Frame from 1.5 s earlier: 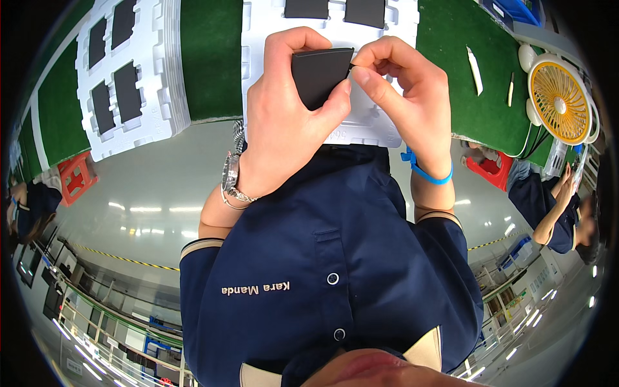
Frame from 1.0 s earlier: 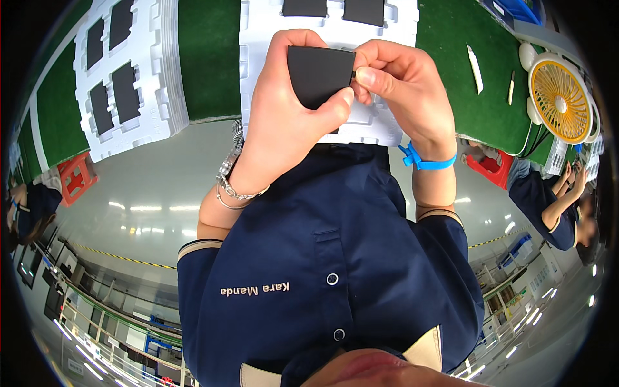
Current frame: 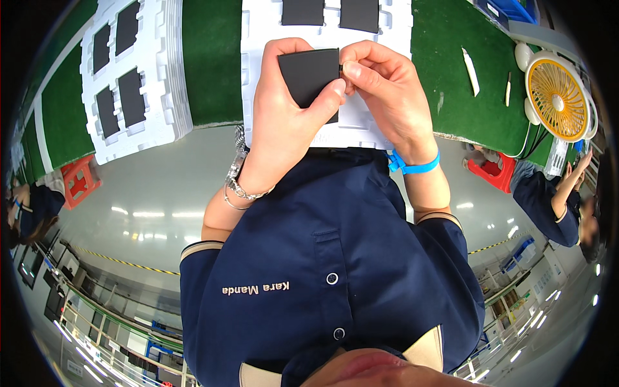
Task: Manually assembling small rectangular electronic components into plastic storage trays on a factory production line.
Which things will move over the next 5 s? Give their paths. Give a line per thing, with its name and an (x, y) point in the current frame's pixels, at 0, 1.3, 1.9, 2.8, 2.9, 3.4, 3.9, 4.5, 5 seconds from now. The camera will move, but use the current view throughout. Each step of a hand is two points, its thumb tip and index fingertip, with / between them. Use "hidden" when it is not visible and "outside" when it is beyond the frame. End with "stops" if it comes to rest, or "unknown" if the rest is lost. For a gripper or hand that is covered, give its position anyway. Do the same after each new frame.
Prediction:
black rectangular battery: (309, 77) (324, 112) (325, 108) (362, 76) (355, 85) (358, 85) (132, 90) (130, 98) (130, 98)
white plastic tray: (327, 62) (327, 62) (327, 62) (327, 62) (327, 62) (330, 32) (123, 61) (133, 60) (118, 69)
black rectangular battery: hidden hidden hidden hidden hidden hidden (302, 1) (295, 2) outside
left hand: (338, 84)/(310, 55) (327, 87)/(333, 81) (322, 77)/(328, 70) (258, 75)/(233, 49) (255, 77)/(237, 55) (244, 86)/(226, 42) (86, 124)/(85, 106) (92, 117)/(87, 116) (284, 69)/(317, 57)
right hand: (347, 66)/(340, 69) (340, 116)/(345, 127) (345, 99)/(342, 112) (386, 60)/(378, 47) (377, 65)/(368, 56) (420, 57)/(410, 48) (402, 47)/(395, 37) (303, 24)/outside outside

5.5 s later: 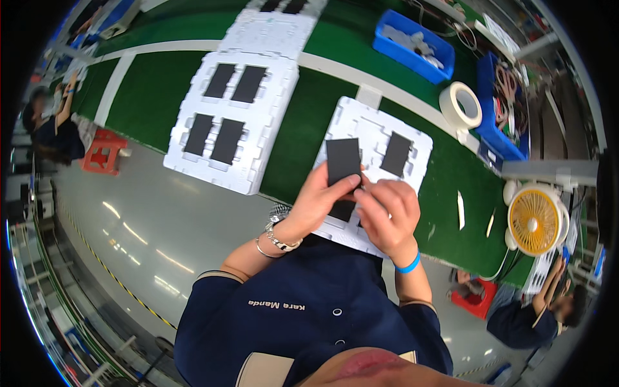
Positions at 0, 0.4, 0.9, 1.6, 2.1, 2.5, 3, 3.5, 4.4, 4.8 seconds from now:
black rectangular battery: (343, 163) (351, 176) (354, 184) (353, 187) stops
left hand: (354, 178)/(358, 167) (364, 191)/(361, 168) (365, 194)/(365, 176) (361, 194)/(363, 179) (359, 195)/(359, 179) (360, 194)/(359, 178) (365, 198)/(357, 175) (364, 196)/(356, 174) stops
right hand: (365, 204)/(362, 191) (378, 187)/(376, 178) (376, 182)/(378, 185) (372, 190)/(373, 193) (367, 192)/(369, 193) (368, 194)/(371, 196) (371, 190)/(374, 187) stops

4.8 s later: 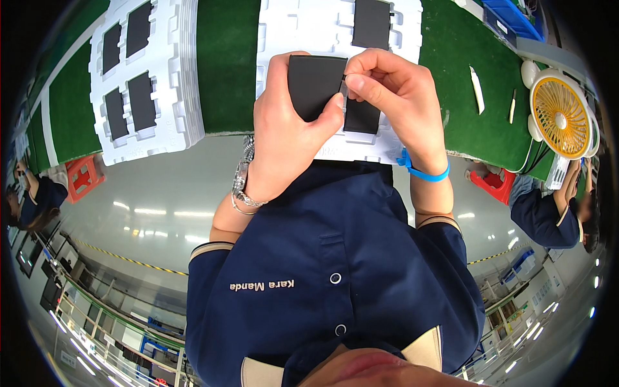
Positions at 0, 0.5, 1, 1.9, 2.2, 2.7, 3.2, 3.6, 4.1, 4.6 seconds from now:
black rectangular battery: (316, 87) (313, 86) (322, 90) (319, 19) stops
black rectangular battery: (371, 23) (371, 23) (371, 23) (370, 22) (384, 1) (303, 74) (317, 83) (325, 84) (314, 78) (313, 79)
left hand: (338, 98)/(307, 64) (334, 91)/(322, 69) (316, 79)/(321, 66) (327, 82)/(311, 43) (329, 85)/(340, 58) (334, 85)/(320, 53) (338, 88)/(309, 54) (341, 89)/(313, 53) (338, 86)/(304, 51) (339, 89)/(326, 64)
right hand: (348, 80)/(348, 79) (356, 68)/(342, 73) (335, 56)/(324, 36) (382, 30)/(372, 7) (406, 27)/(401, 11) (355, 76)/(351, 57) (350, 78)/(351, 73) (351, 78)/(356, 75) (347, 70)/(344, 70) (348, 68)/(341, 72)

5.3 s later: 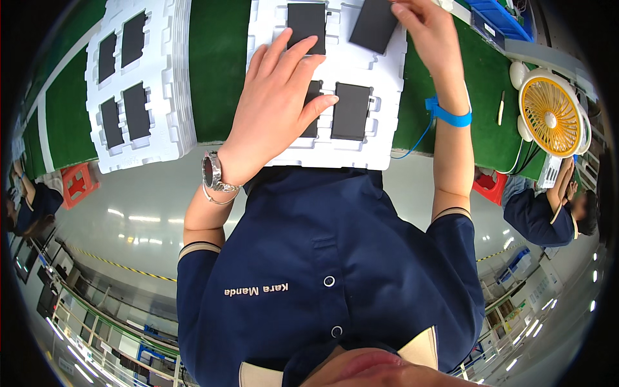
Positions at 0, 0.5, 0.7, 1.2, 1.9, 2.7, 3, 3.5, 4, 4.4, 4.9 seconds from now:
black rectangular battery: (375, 24) (355, 33) stops
black rectangular battery: (307, 108) (307, 108) (298, 110) (287, 104) (293, 109) (300, 110) (295, 106) (291, 103) (291, 105) (287, 112) (296, 114)
left hand: (331, 97)/(318, 63) (299, 89)/(290, 61) (270, 80)/(263, 61) (273, 86)/(301, 77) (314, 112)/(288, 81) (319, 114)/(293, 82) (316, 108)/(287, 77) (315, 105)/(282, 77) (317, 116)/(291, 82) (298, 92)/(295, 80) (291, 84)/(298, 81)
right hand: (395, 11)/(388, 4) (373, 37)/(370, 20) (306, 128)/(294, 101) (308, 133)/(298, 123) (326, 105)/(328, 97) (333, 105)/(336, 101) (330, 99)/(331, 95) (324, 97)/(326, 91) (325, 100)/(321, 99) (327, 90)/(321, 89) (317, 109)/(318, 112)

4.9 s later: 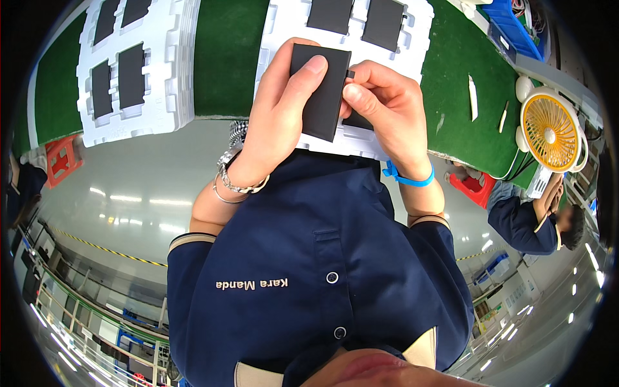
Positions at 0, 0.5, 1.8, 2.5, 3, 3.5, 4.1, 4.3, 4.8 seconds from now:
black rectangular battery: (331, 14) (331, 14) (331, 14) (331, 14) (331, 14) (331, 14) (331, 14) (331, 14) (337, 2)
black rectangular battery: (319, 92) (306, 88) (330, 66) (330, 66) (330, 66) (330, 66) (330, 66) (330, 66) (317, 89)
black rectangular battery: (361, 108) (365, 99) (323, 89) (328, 92) (322, 83) (312, 89) (342, 116) (379, 97) (368, 101)
left hand: (319, 58)/(323, 57) (308, 82)/(301, 58) (344, 101)/(323, 53) (343, 99)/(326, 55) (343, 94)/(320, 47) (342, 95)/(319, 60) (340, 106)/(325, 74) (281, 74)/(261, 40) (264, 72)/(252, 37)
right hand: (341, 90)/(339, 93) (374, 121)/(373, 79) (355, 89)/(354, 86) (354, 93)/(355, 89) (353, 83)/(352, 79) (359, 76)/(342, 83) (368, 99)/(361, 79) (399, 91)/(397, 75) (411, 85)/(413, 70)

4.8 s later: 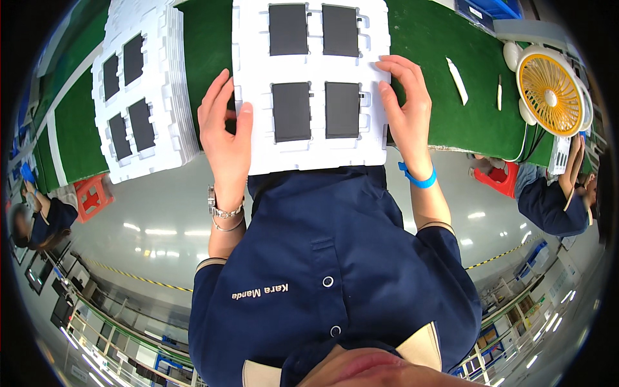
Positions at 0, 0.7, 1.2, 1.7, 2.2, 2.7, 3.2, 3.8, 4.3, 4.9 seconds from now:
white plastic tray: (315, 71) (133, 95) (135, 86) (140, 89) (126, 97) stops
black rectangular battery: (288, 29) (105, 78) (113, 69) (120, 69) (108, 77) stops
black rectangular battery: (340, 31) (135, 52) (137, 49) (147, 50) (130, 60) stops
black rectangular battery: (291, 111) (123, 142) (125, 127) (128, 131) (116, 137) stops
black rectangular battery: (342, 110) (153, 121) (149, 112) (155, 119) (138, 126) stops
black rectangular battery: hidden (287, 33) (288, 32) (289, 24) (315, 56) (267, 84) (282, 97) (286, 96) (286, 96) (298, 97)
left hand: (247, 105)/(231, 78) (99, 156)/(96, 136) (110, 133)/(99, 128) (111, 134)/(100, 129) (117, 139)/(114, 129) (288, 89)/(286, 70) (292, 87)/(292, 79) (294, 83)/(294, 81) (295, 84)/(295, 76) (312, 99)/(294, 76)
right hand: (384, 85)/(380, 69) (380, 66)/(371, 53) (291, 56)/(277, 36) (303, 34)/(289, 23) (341, 66)/(331, 53) (318, 102)/(315, 83) (312, 88)/(310, 86) (311, 86)/(315, 88) (309, 87)/(315, 89) (322, 89)/(324, 83)

